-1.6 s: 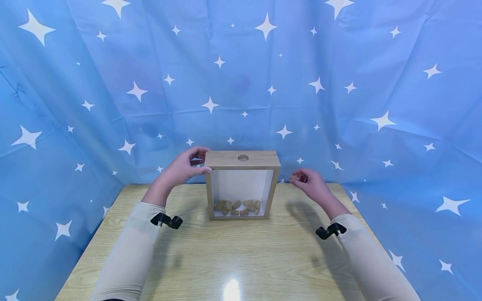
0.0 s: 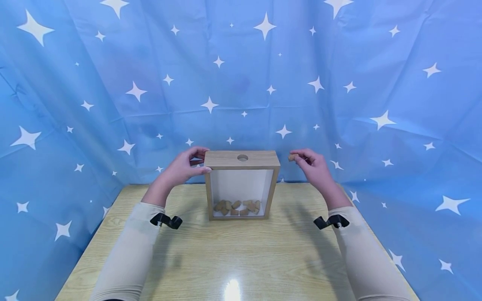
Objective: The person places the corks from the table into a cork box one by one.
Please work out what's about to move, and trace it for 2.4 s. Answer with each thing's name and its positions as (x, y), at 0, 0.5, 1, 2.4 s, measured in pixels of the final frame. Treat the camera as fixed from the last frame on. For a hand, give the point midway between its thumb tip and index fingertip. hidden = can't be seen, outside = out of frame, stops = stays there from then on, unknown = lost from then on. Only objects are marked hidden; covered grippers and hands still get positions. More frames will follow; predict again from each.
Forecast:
small tan cork: (293, 157) (289, 151) (278, 149) (248, 151)
right hand: (298, 155) (294, 150) (286, 148) (253, 151)

